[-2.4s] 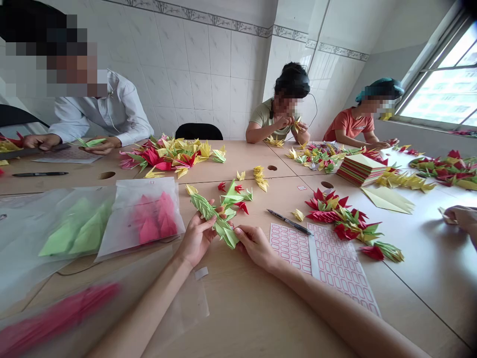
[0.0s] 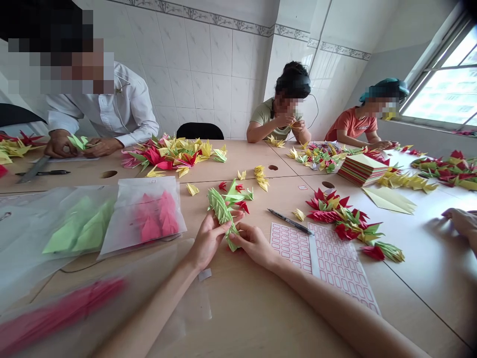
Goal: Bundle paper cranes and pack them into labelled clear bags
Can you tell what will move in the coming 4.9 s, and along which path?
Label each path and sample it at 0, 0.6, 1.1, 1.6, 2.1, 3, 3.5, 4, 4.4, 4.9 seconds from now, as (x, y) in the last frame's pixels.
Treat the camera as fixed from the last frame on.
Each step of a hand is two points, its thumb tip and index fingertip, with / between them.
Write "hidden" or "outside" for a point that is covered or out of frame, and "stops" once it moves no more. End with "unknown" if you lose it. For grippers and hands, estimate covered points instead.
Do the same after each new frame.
bundle of green paper cranes: (224, 217) (223, 215) (223, 222) (214, 242) (218, 238) (222, 246) (223, 245) (221, 243) (218, 243) (217, 241)
left hand: (233, 221)/(229, 203) (221, 197)/(222, 197) (224, 207)/(224, 209) (218, 220)/(215, 231) (230, 220)/(231, 224) (234, 226)/(237, 232) (236, 226)/(236, 232) (233, 222)/(232, 232) (229, 221)/(231, 232) (225, 219)/(227, 233)
right hand: (229, 235)/(230, 239) (228, 235)/(230, 242) (221, 244)/(229, 249) (222, 274)/(222, 268) (238, 224)/(229, 194) (244, 214)/(244, 217) (245, 209)/(242, 213) (249, 202)/(246, 208) (248, 194)/(246, 198) (247, 196)/(247, 202)

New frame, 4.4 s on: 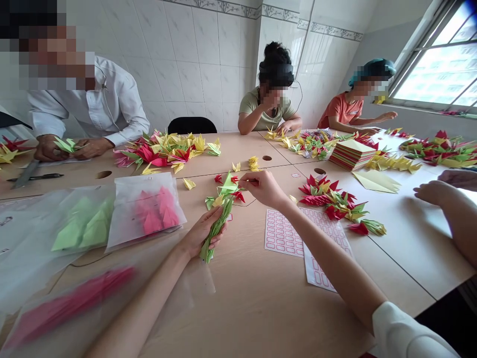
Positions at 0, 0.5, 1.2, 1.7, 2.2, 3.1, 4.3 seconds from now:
bundle of green paper cranes: (216, 230) (215, 228) (208, 218) (198, 214) (195, 217) (194, 217) (192, 213)
left hand: (225, 209)/(227, 219) (221, 208)/(224, 220) (206, 200)/(209, 206) (193, 198)/(199, 205) (188, 200)/(192, 205) (189, 200)/(190, 207) (177, 203)/(184, 203)
right hand: (241, 183)/(239, 188) (240, 185)/(240, 191) (222, 219)/(222, 226) (218, 231)/(220, 238) (222, 238)/(222, 247) (216, 240)/(218, 249) (215, 247)/(213, 245)

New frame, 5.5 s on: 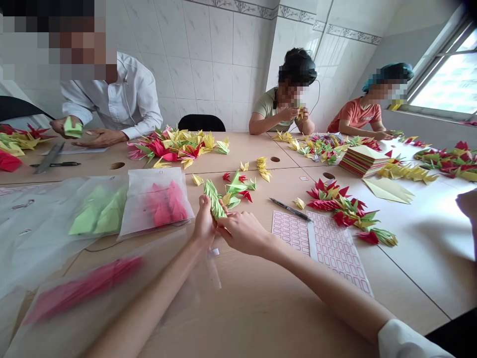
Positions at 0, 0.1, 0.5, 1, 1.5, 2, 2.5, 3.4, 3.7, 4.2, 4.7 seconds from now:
bundle of green paper cranes: (215, 202) (219, 208) (229, 215) (242, 230) (248, 234) (250, 235) (251, 236) (252, 238) (252, 238) stops
left hand: (208, 193)/(217, 199) (207, 194)/(225, 197) (215, 195)/(234, 201) (225, 201)/(248, 206) (228, 202)/(251, 209) (230, 204)/(252, 212) (241, 208)/(256, 220) (243, 211)/(257, 224) (243, 210)/(257, 224) (243, 210)/(256, 222) (254, 219)/(256, 223)
right hand: (222, 228)/(227, 233) (223, 225)/(226, 229) (225, 220)/(230, 222) (234, 209)/(235, 211) (236, 209)/(238, 211) (237, 206)/(240, 207) (244, 202)/(246, 202) (244, 203)/(246, 203) (245, 202)/(248, 202) (246, 201)/(250, 201) (249, 199)/(256, 201)

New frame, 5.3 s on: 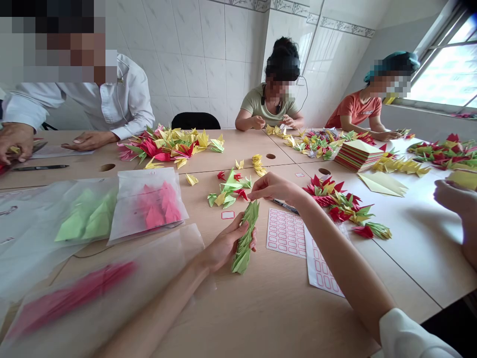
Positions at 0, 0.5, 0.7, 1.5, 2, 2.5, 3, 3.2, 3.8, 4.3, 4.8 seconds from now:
bundle of green paper cranes: (245, 236) (244, 235) (243, 234) (239, 230) (233, 224) (231, 224) (229, 224) (230, 226) (235, 240) (236, 239) (250, 236)
left hand: (251, 222)/(257, 220) (248, 219)/(255, 217) (247, 218)/(253, 218) (241, 213)/(249, 209) (233, 209)/(238, 206) (230, 208)/(234, 205) (230, 207)/(232, 206) (233, 209)/(234, 208) (241, 215)/(241, 219) (244, 214)/(242, 211) (257, 247)/(245, 216)
right hand: (248, 199)/(253, 202) (248, 198)/(251, 201) (248, 197)/(251, 199) (247, 191)/(250, 194) (240, 195)/(242, 198) (240, 204)/(241, 209) (236, 210)/(239, 215) (237, 212)/(245, 217) (235, 212)/(245, 215) (237, 218)/(247, 219) (256, 215)/(260, 221)

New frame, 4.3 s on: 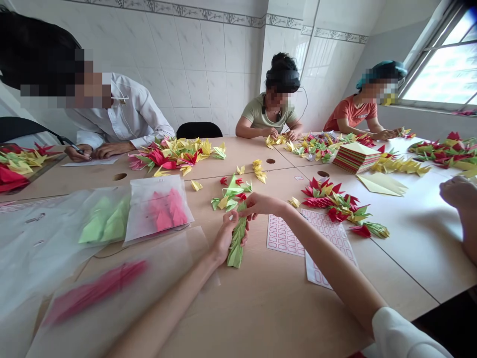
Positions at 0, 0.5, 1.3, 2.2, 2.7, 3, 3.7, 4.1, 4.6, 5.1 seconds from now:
bundle of green paper cranes: (238, 239) (250, 236) (248, 236) (244, 246) (245, 248) (243, 250) (241, 250) (241, 253) (247, 233) (246, 236)
left hand: (244, 215)/(243, 213) (256, 245)/(246, 218) (243, 247)/(242, 240) (245, 251)/(244, 249) (245, 255)/(245, 250) (246, 254)/(244, 251) (246, 249)/(243, 251) (248, 250)/(243, 254) (244, 252)/(242, 236) (243, 248)/(242, 237)
right hand: (238, 219)/(247, 220) (255, 216)/(259, 221) (256, 219)/(254, 224) (252, 231)/(247, 235) (250, 238)/(246, 240) (247, 240)/(244, 242) (245, 239)/(242, 243) (242, 246)/(242, 247) (254, 227)/(248, 229) (252, 228)/(246, 230)

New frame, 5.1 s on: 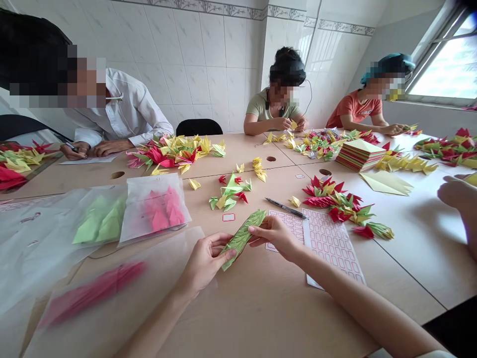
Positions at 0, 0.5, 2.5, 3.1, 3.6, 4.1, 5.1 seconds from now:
bundle of green paper cranes: (243, 238) (243, 234) (216, 246) (217, 250) stops
empty labelled clear bag: hidden hidden outside hidden hidden hidden (227, 289)
left hand: (240, 251)/(239, 239) (245, 258)/(239, 230) (109, 281)/(110, 254) unknown
right hand: (249, 230)/(244, 231) (248, 234)/(245, 230) (213, 241)/(215, 226) (226, 242)/(223, 226) (250, 235)/(246, 229) (225, 258)/(214, 231) (250, 240)/(235, 221)

